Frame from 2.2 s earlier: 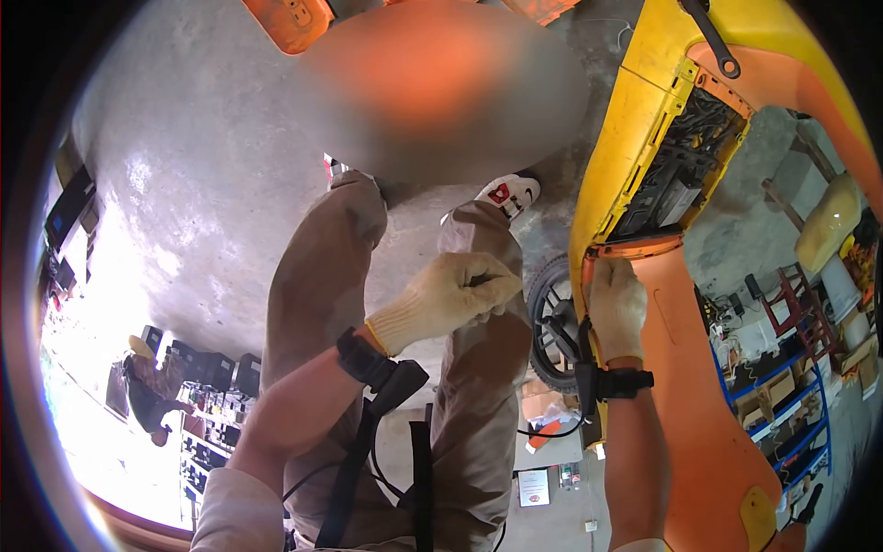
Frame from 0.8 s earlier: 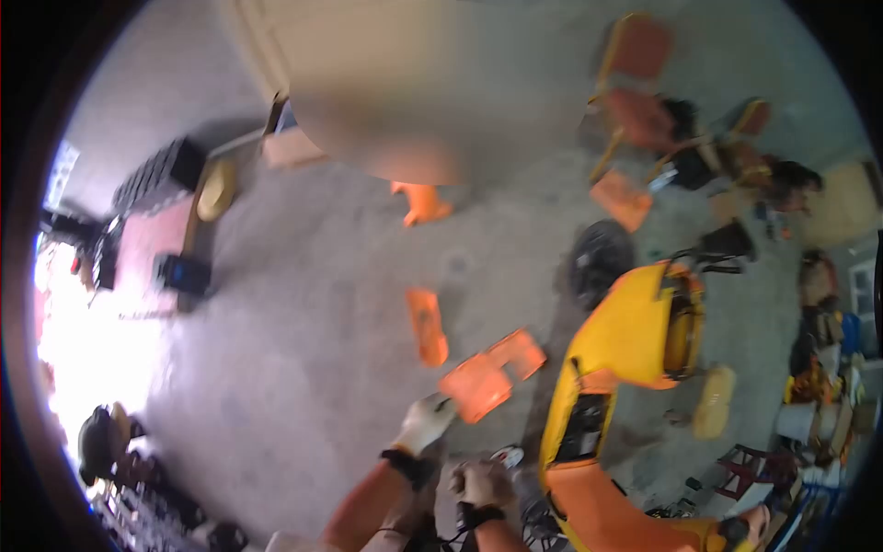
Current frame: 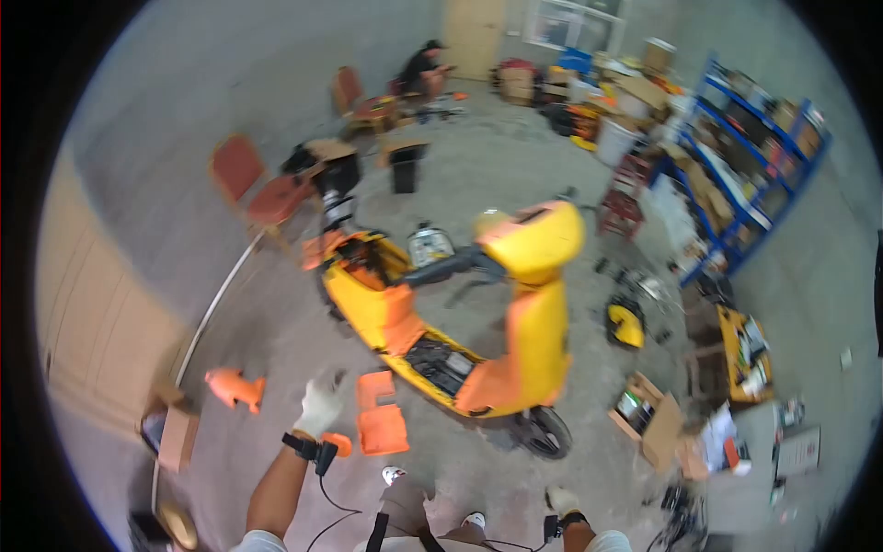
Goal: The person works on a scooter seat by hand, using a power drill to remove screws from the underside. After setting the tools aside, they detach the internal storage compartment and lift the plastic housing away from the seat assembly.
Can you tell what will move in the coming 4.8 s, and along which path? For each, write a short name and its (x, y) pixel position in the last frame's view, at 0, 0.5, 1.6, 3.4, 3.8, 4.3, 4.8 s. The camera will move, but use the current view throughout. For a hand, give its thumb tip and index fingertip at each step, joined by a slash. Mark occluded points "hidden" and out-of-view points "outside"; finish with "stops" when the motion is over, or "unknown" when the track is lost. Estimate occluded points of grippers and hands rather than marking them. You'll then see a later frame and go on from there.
left hand: (346, 383)/(340, 376) (466, 294)/(440, 252) (338, 464)/(339, 461) (218, 358)/(220, 364) (248, 194)/(251, 186) (239, 263)/(237, 264) (247, 236)/(245, 238)
right hand: (544, 492)/(546, 498) outside (504, 461)/(501, 463) (338, 226)/(338, 229) (355, 200)/(359, 200) (359, 207)/(368, 205) (360, 249)/(362, 257)

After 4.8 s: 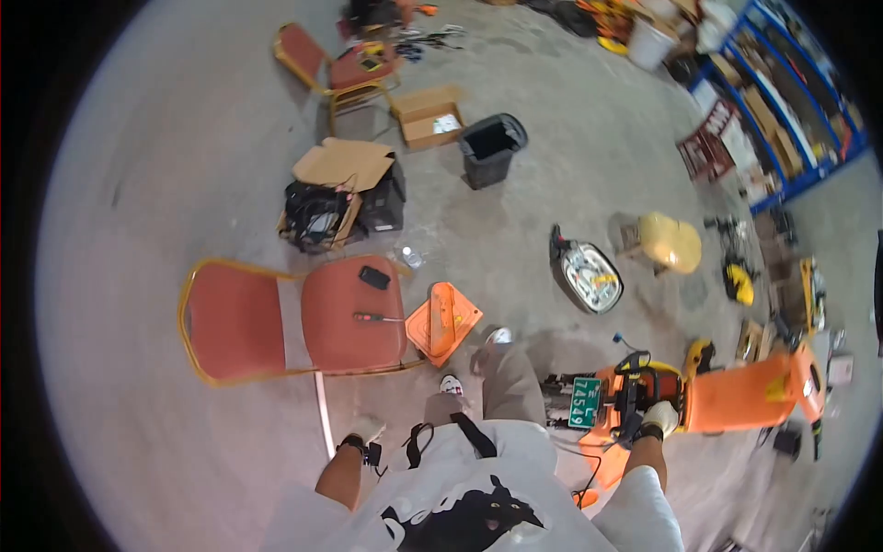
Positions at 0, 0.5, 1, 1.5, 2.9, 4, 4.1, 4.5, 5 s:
yellow utility knife: (603, 280) (603, 280) (603, 280) (603, 280) (603, 280) (605, 281) (598, 279) (586, 275) (583, 275)
left hand: (385, 426)/(381, 429) (433, 282)/(432, 281) (522, 186)/(512, 187) (581, 218)/(568, 221) (591, 289)/(585, 294) (596, 275)/(593, 282) stops
right hand: (657, 404)/(658, 408) (655, 419)/(654, 416) (657, 420)/(654, 417) (683, 345)/(681, 351) (584, 294)/(583, 302) (590, 282)/(589, 292) (587, 281)/(586, 290) (599, 285)/(597, 290) (588, 277)/(587, 283)

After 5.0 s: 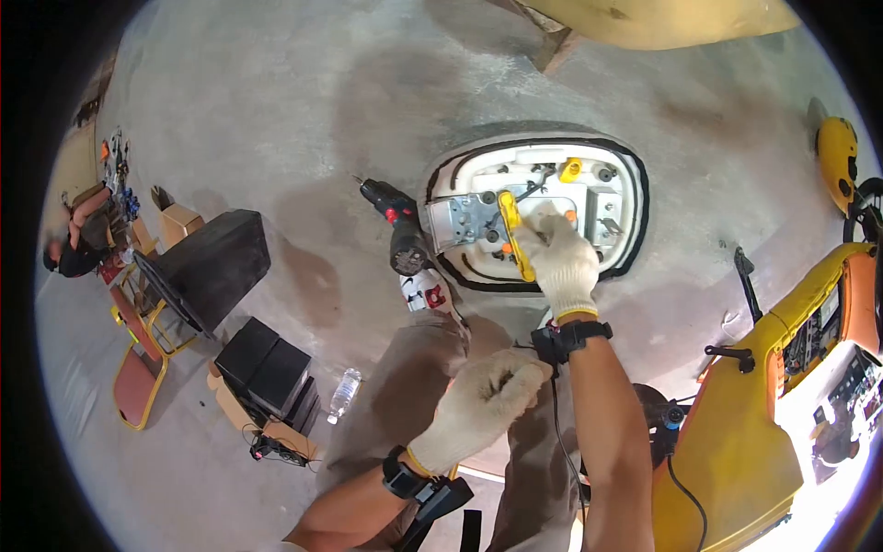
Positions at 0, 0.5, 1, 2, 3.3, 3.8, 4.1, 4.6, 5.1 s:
left hand: (537, 373)/(543, 375) (538, 380)/(545, 379) (525, 383)/(534, 381) (439, 355)/(458, 349) unknown
right hand: (531, 230)/(546, 224) (533, 252)/(538, 251) (495, 234)/(509, 233) (484, 283)/(491, 281) outside outside outside outside outside

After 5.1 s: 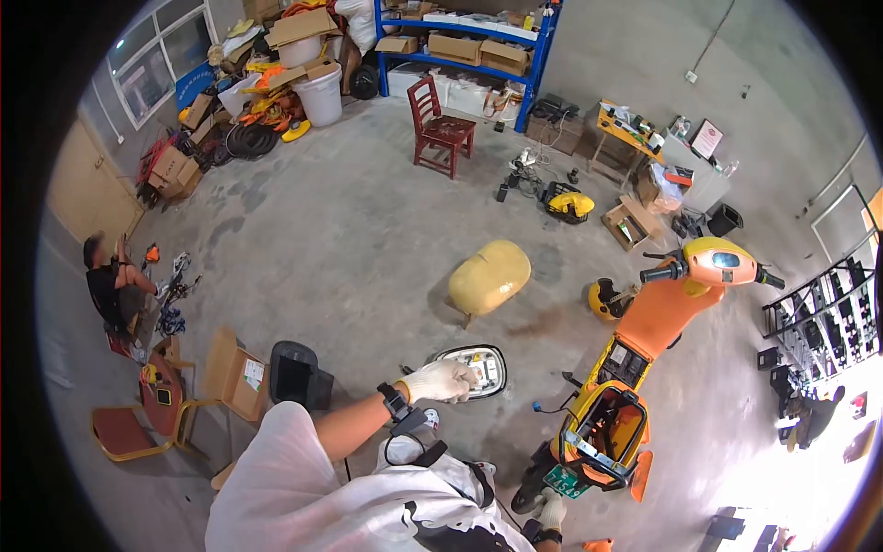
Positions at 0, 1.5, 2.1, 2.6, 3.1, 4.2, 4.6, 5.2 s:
left hand: (466, 388)/(473, 387) (400, 382)/(396, 386) (400, 400)/(395, 401) (419, 390)/(416, 399) (469, 392)/(465, 395) (560, 483)/(556, 485) (567, 532)/(558, 532) outside
right hand: (546, 491)/(542, 493) (623, 463)/(600, 470) (620, 459)/(602, 466) (620, 461)/(598, 463) (590, 469)/(588, 472) (560, 505)/(565, 498) (553, 540)/(552, 540) outside

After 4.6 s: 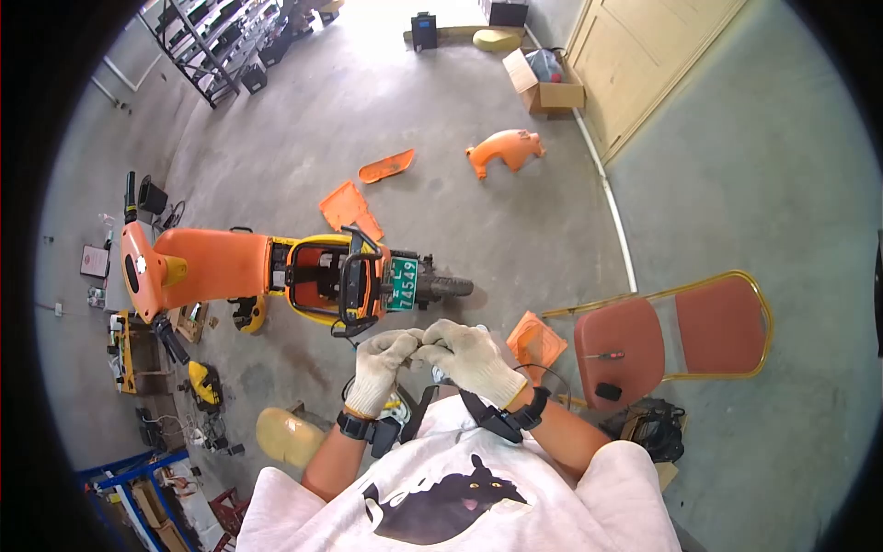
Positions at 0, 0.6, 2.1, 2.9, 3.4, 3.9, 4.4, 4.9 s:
left hand: (411, 339)/(420, 338) (458, 244)/(465, 248) (350, 142)/(358, 142) (307, 141)/(309, 139) (293, 162)/(295, 166) (297, 195)/(297, 194) (294, 226)/(291, 221) (309, 245)/(304, 245)
right hand: (425, 355)/(431, 346) (472, 246)/(470, 244) (358, 126)/(347, 130) (307, 122)/(304, 135) (295, 163)/(299, 168) (294, 187)/(300, 189) (287, 221)/(292, 220) (300, 242)/(302, 242)

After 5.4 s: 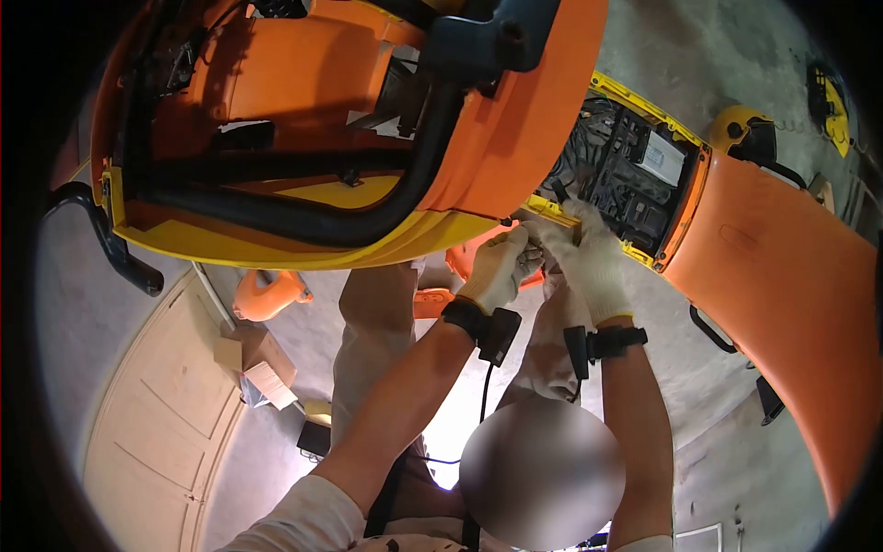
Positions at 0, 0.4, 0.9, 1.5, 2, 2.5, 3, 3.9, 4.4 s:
left hand: (524, 232)/(535, 230) (509, 239)/(521, 244) (517, 236)/(529, 238) (548, 231)/(565, 234) (547, 213)/(563, 211) (547, 217)/(567, 216) (543, 217)/(557, 217) (537, 244)/(547, 247) (518, 276)/(529, 279)
right hand: (548, 235)/(563, 216) (552, 219)/(558, 196) (547, 258)/(551, 245) (571, 255)/(573, 250) (562, 234)/(564, 229) (559, 232)/(559, 232) (557, 224)/(562, 224) (561, 202)/(552, 214) (554, 219)/(558, 205)

